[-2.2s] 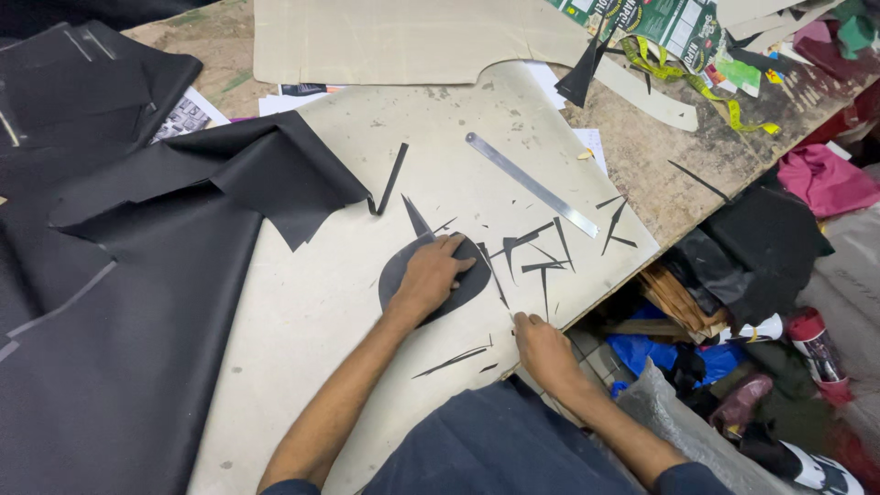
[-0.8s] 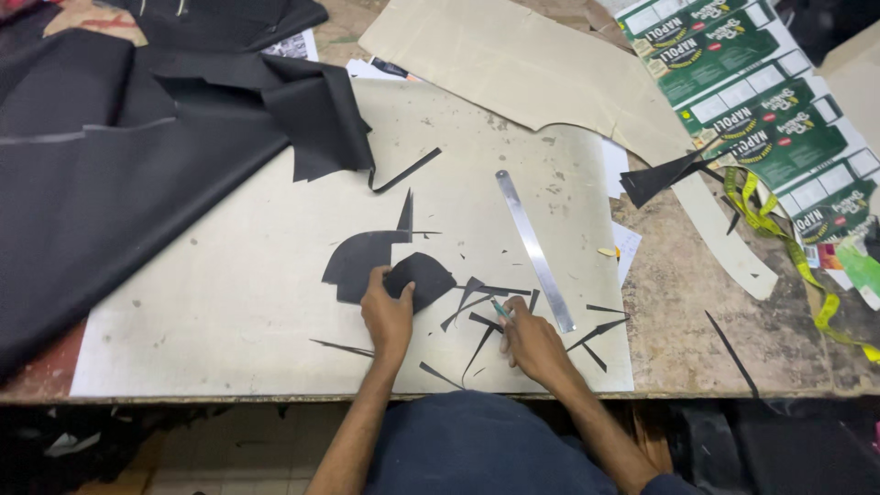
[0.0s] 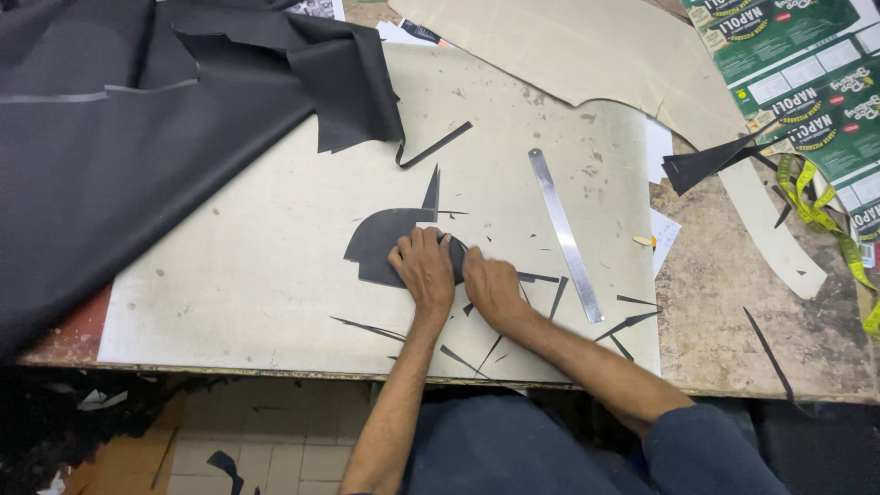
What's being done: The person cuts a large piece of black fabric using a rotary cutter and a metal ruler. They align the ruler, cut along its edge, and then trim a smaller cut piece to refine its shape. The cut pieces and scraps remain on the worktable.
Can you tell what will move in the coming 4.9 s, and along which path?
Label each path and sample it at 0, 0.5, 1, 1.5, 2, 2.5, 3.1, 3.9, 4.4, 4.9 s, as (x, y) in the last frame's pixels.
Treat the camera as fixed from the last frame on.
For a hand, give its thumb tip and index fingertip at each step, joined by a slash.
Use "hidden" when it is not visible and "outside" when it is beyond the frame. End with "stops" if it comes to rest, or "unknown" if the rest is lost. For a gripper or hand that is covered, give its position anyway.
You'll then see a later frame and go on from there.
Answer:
teal utility knife: (498, 269) (529, 282) (519, 234) (517, 234) (526, 256) (522, 275) (515, 287) (445, 303) (420, 283) (522, 305)
small rounded black fabric piece: (447, 258) (440, 266) (442, 264) (440, 268) (437, 270) (438, 269) (440, 271) (454, 271) (455, 268) (463, 283)
left hand: (447, 240)/(438, 235) (415, 233)/(414, 233) (428, 250)/(413, 246) (430, 252)/(414, 254) (396, 217)/(410, 248) (426, 251)/(414, 252) (427, 257)/(422, 246) (440, 262)/(439, 249) (437, 262)/(437, 250) (457, 273)/(454, 265)
right hand: (476, 277)/(481, 272) (533, 297)/(545, 313) (462, 234)/(450, 225) (462, 239)/(450, 230) (535, 264)/(531, 255) (529, 278)/(528, 270) (519, 301)/(514, 283) (447, 316)/(445, 293) (422, 297)/(422, 281) (525, 314)/(523, 297)

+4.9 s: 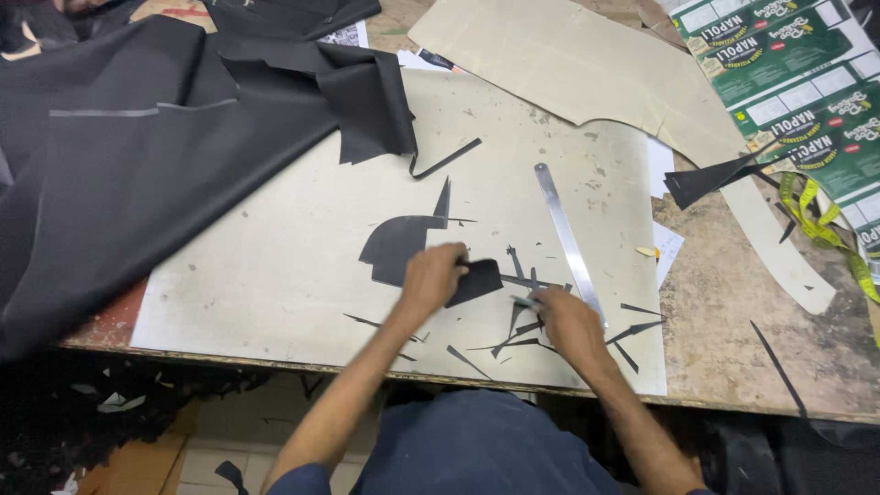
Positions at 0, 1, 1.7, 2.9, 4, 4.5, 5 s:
teal utility knife: (529, 304) (565, 277) stops
small rounded black fabric piece: (472, 281) (422, 288) (424, 285) (394, 242) stops
left hand: (465, 271)/(463, 263) (390, 284)/(396, 286) (396, 280)/(397, 286) (368, 236)/(367, 236) (365, 230)/(363, 225) stops
right hand: (532, 310)/(530, 294) (445, 299)/(455, 287) (439, 302)/(452, 296) (408, 252)/(417, 248) (410, 262)/(416, 247) stops

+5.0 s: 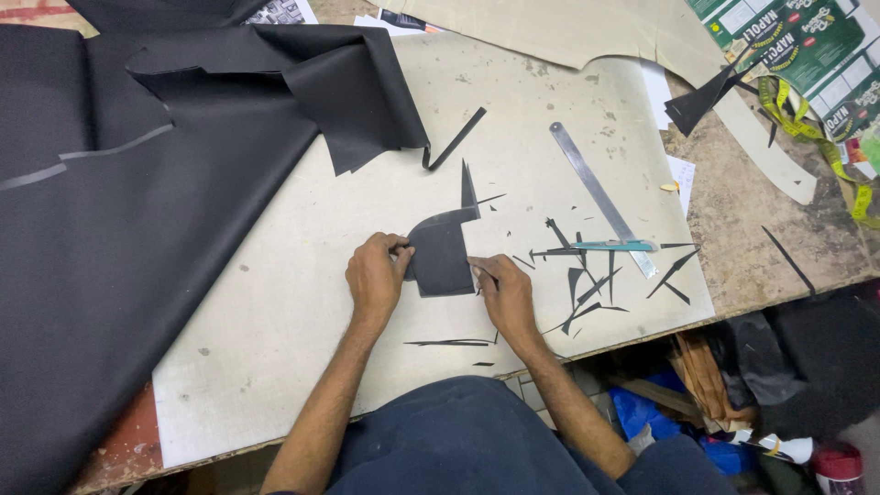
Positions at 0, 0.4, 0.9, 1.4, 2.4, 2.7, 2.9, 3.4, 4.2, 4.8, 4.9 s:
teal utility knife: (615, 246) (615, 246) (613, 246) (604, 249) (441, 295) (453, 291) (455, 282) (490, 265) (474, 281) (479, 298) (495, 312)
left hand: (410, 252)/(402, 243) (416, 258)/(430, 241) (436, 279)/(438, 245) (435, 281)/(443, 247) (429, 278)/(435, 251) (431, 273)/(435, 247) (431, 265)/(431, 245) (432, 260)/(421, 241) (424, 261)/(426, 241) (423, 262)/(430, 244) (425, 262)/(431, 247)
right hand: (476, 273)/(470, 260) (476, 271)/(468, 260) (590, 253)/(581, 239) (623, 260)/(625, 245) (457, 308)/(441, 293) (467, 303)/(445, 291) (474, 290)/(448, 284) (508, 272)/(476, 274) (504, 286)/(482, 280) (516, 305)/(483, 301) (523, 307)/(492, 305)

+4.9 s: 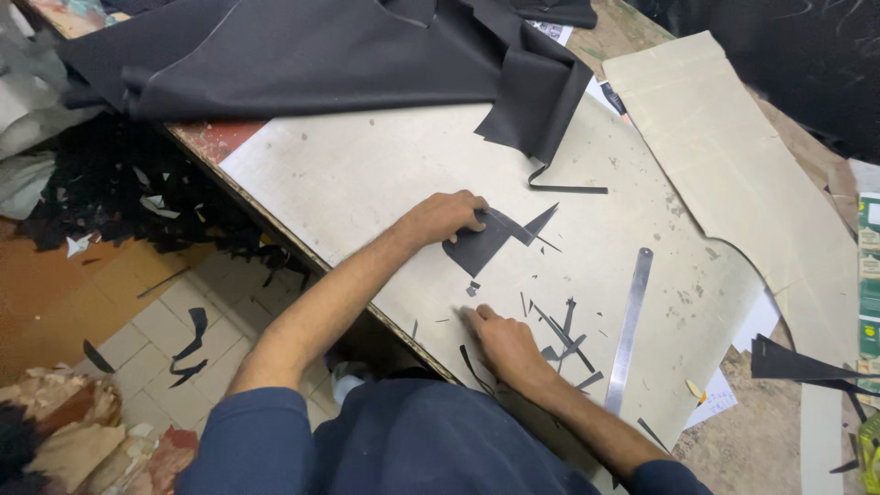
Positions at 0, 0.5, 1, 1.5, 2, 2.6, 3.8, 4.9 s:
teal utility knife: (467, 315) (515, 217) (503, 210) (540, 240) (505, 207) (535, 238) (476, 205) (516, 209)
small rounded black fabric piece: (476, 246) (487, 234) (483, 233) (484, 232) (479, 228) (485, 233) (493, 238) (496, 236)
small curved black fabric piece: (480, 239) (472, 222) (469, 222) (470, 220) (467, 218) (470, 224) (475, 229) (484, 228)
long narrow black fabric strip: (569, 188) (569, 188) (569, 188) (569, 188) (569, 188) (569, 188) (569, 188) (585, 202)
left hand: (466, 229)/(480, 226) (477, 250)/(484, 225) (478, 257)/(496, 224) (477, 252)/(495, 226) (481, 254)/(488, 221) (478, 252)/(493, 226) (492, 261)/(491, 233) (497, 265)/(498, 232)
right hand: (488, 325)/(472, 299) (521, 225)/(516, 210) (509, 227)/(497, 204) (543, 268)/(533, 246) (508, 222)/(502, 208) (543, 268)/(532, 240) (484, 218)/(470, 214) (533, 219)/(524, 211)

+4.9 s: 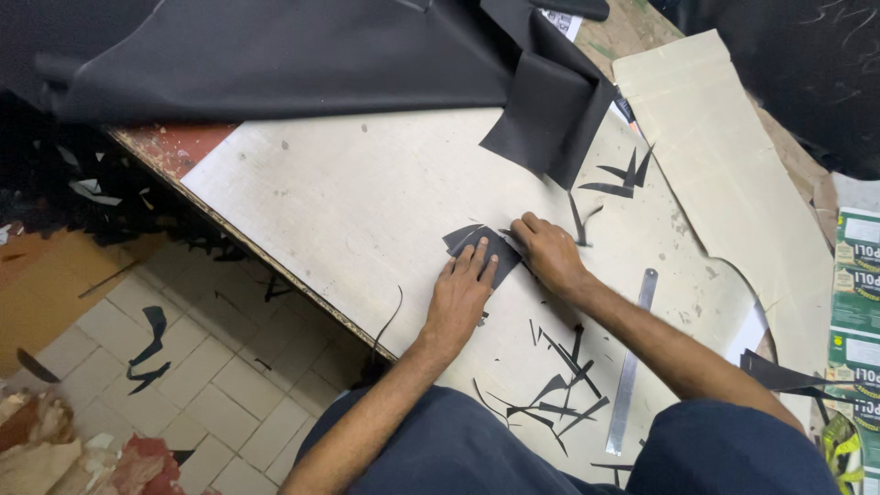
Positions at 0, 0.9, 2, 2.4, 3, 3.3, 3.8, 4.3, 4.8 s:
teal utility knife: (516, 235) (537, 277) (698, 349) (697, 386) stops
small rounded black fabric piece: (488, 257) (500, 265) (697, 297) stops
small curved black fabric piece: (474, 246) (505, 275) hidden hidden hidden hidden hidden hidden hidden
large black fabric sheet: (296, 62) (296, 62) (296, 62) (296, 62) (296, 62) (296, 62) (296, 62) (296, 62) outside
long narrow black fabric strip: (577, 220) (574, 233) (596, 240) stops
bunch of thin black fabric scraps: (557, 388) (557, 388) (557, 388) (575, 412) (588, 440) hidden hidden hidden hidden
left hand: (490, 289)/(492, 254) (452, 250)/(449, 242) (485, 283)/(489, 237) (543, 438)/(573, 385) (395, 330)/(355, 269) outside (514, 365)/(493, 298) (436, 224)/(458, 234) (364, 21)/outside
right hand: (527, 240)/(518, 231) (529, 270)/(531, 260) (686, 356)/(736, 351) (594, 359)/(635, 314) (543, 436)/(544, 403) (536, 427)/(557, 364) outside (565, 318)/(586, 294) (608, 140)/(623, 138)

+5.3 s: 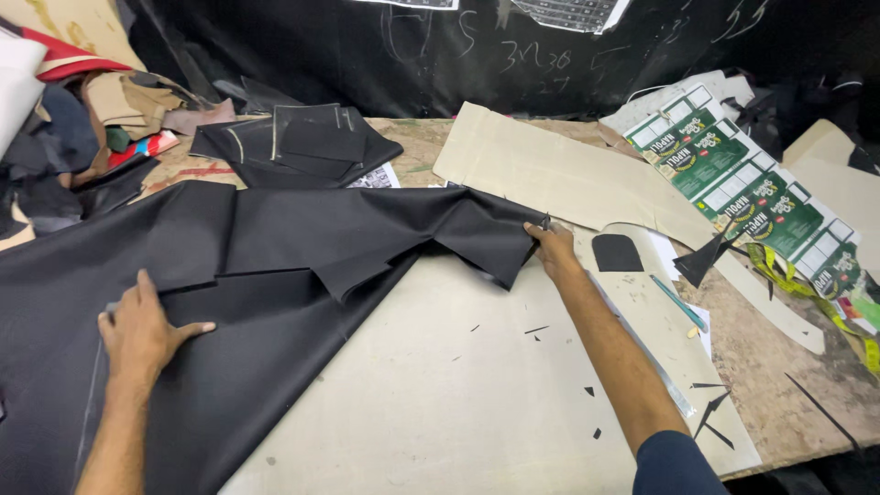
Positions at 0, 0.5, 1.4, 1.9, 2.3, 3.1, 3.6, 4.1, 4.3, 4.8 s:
small rounded black fabric piece: (616, 253) (616, 253) (616, 253) (616, 253) (616, 253) (616, 253) (616, 253) (616, 253) (616, 253) (636, 260)
large black fabric sheet: (220, 323) (238, 310) (301, 426) (344, 460) (370, 405) (370, 405) (406, 387) (427, 343) stops
long narrow black fabric strip: (538, 313) (538, 313) (538, 313) (615, 378) (661, 367) stops
left hand: (215, 330)/(160, 277) (197, 327)/(205, 309) outside (563, 480)/(566, 432) (573, 363)/(580, 330) (559, 471)/(574, 417) (567, 400)/(568, 384) (584, 428)/(583, 360) (586, 424)/(586, 355) (583, 417)/(581, 346)
right hand: (524, 225)/(531, 221) (471, 259)/(478, 264) (594, 378)/(613, 350) (654, 407)/(652, 383) (635, 447)/(636, 434) (621, 459)/(635, 450) (629, 461)/(620, 433) (638, 478)/(617, 446) (658, 420)/(652, 402) (637, 284)/(637, 269)

